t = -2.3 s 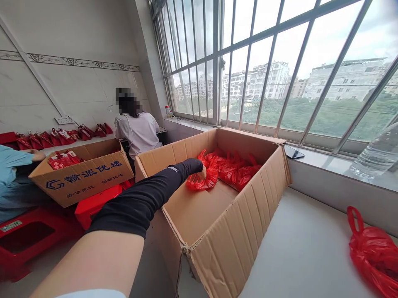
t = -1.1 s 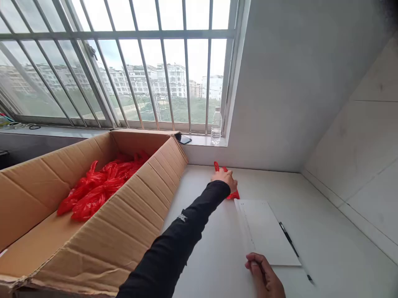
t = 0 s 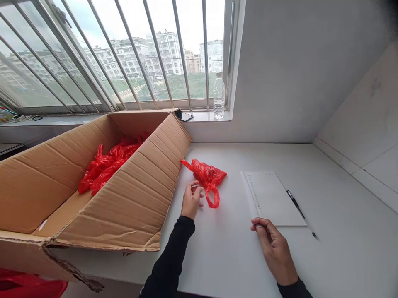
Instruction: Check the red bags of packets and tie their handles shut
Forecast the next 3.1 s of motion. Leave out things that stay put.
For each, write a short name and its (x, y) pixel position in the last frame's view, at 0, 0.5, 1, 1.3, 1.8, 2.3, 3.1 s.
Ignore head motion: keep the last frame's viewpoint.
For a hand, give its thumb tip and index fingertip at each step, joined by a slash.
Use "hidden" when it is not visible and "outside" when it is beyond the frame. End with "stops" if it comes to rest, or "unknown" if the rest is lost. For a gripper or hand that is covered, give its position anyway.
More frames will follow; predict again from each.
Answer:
red plastic bag of packets: (208, 175) (211, 175) (222, 196) (231, 221) (225, 227) stops
left hand: (203, 185)/(201, 184) (209, 185)/(207, 183) (218, 200)/(221, 202) (223, 220)/(224, 224) (217, 220)/(216, 227) (211, 219)/(211, 223) (212, 222)/(212, 215)
right hand: (258, 226)/(253, 224) (256, 226)/(252, 225) (247, 225)/(245, 217) (242, 224)/(241, 222) (236, 231)/(237, 224) (230, 232)/(230, 232) (241, 229)/(242, 236)

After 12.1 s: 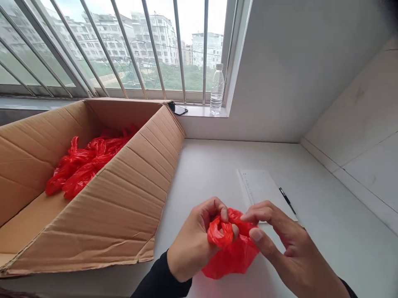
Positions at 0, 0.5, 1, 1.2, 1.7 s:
red plastic bag of packets: (231, 247) (232, 246) (229, 239) (229, 235) (229, 240)
left hand: (248, 241)/(226, 225) (223, 228)/(240, 223) (193, 238)/(207, 218) (191, 241)/(201, 219) (218, 251)/(224, 223)
right hand: (251, 231)/(242, 227) (238, 216)/(225, 210) (258, 219)/(256, 226) (267, 223)/(264, 226) (228, 244)/(221, 220)

